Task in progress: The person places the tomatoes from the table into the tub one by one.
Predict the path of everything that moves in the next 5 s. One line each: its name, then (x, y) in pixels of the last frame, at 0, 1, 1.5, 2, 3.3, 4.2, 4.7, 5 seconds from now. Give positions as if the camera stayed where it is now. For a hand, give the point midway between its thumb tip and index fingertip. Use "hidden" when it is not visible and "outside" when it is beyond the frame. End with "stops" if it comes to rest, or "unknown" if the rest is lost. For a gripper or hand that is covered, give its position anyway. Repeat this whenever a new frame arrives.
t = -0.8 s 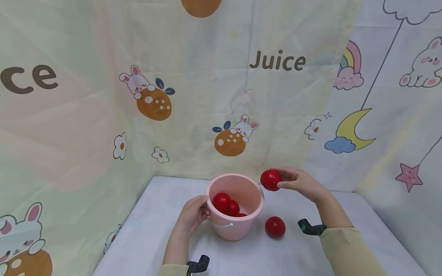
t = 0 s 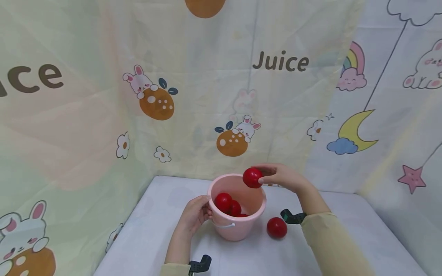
red tomato: (253, 178) (224, 190) (244, 202) stops
red tomato: (277, 228) (277, 228) (277, 228) (277, 228) (277, 227) (277, 227) (278, 225) (279, 218)
right hand: (256, 176) (226, 187) (227, 185) (231, 181) (278, 223) (278, 226) (280, 223) (282, 216)

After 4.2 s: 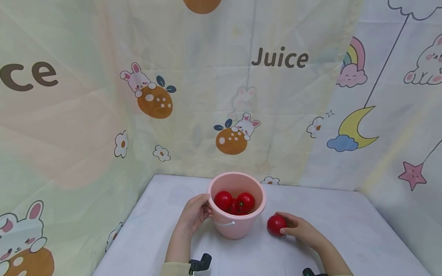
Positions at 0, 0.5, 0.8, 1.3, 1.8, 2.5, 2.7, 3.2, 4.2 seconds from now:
red tomato: (277, 225) (278, 223) (279, 216) (282, 204) (278, 184) (241, 179) (233, 180) (230, 186) (233, 191)
right hand: (278, 224) (280, 221) (282, 214) (285, 202) (282, 182) (243, 178) (236, 179) (232, 186) (233, 184)

